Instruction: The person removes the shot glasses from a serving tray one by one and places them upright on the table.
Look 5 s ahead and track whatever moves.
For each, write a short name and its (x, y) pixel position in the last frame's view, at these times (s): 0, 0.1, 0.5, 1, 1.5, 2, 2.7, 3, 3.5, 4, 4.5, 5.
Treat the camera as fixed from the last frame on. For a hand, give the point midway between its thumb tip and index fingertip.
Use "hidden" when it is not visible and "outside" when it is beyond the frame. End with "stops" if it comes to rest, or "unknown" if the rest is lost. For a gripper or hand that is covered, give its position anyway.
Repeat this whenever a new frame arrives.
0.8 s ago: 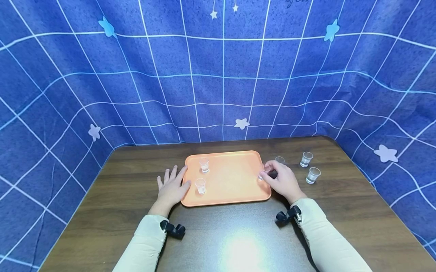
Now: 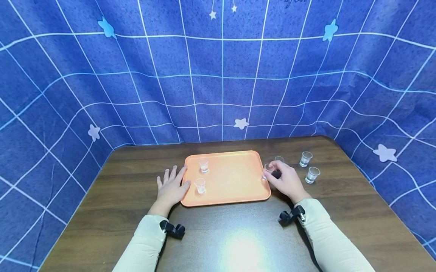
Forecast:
clear shot glass: (267, 172) (267, 172) (268, 171) (273, 173) (283, 176) stops
right hand: (262, 170) (262, 170) (264, 170) (268, 171) (277, 174) (279, 174) (277, 171) (275, 166) (250, 165) (233, 165) (217, 165) (205, 163)

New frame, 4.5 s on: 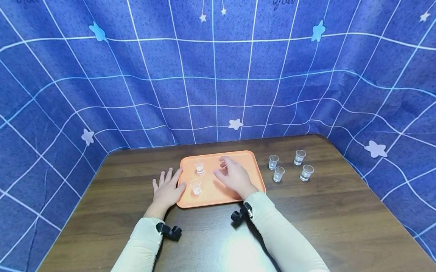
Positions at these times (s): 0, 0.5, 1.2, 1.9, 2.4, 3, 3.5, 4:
clear shot glass: (200, 167) (200, 167) (201, 167) (207, 167) (219, 171) (241, 178) (260, 185) (280, 193)
right hand: (212, 166) (200, 164) (194, 162) (200, 164) (211, 168) (234, 178) (255, 184) (275, 190)

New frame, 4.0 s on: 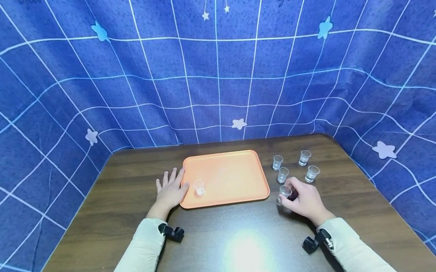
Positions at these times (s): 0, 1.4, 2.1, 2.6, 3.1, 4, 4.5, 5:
clear shot glass: (284, 194) (317, 195) (321, 195) stops
right hand: (279, 192) (312, 194) (314, 192) (311, 184) (286, 181) (223, 182) (199, 185) (193, 184)

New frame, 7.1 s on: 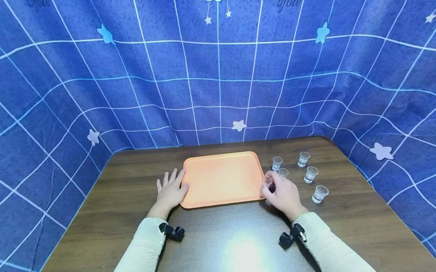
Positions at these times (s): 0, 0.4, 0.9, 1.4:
clear shot glass: (266, 183) (276, 183) (283, 187) (288, 190)
right hand: (260, 181) (269, 182) (276, 184) (281, 185)

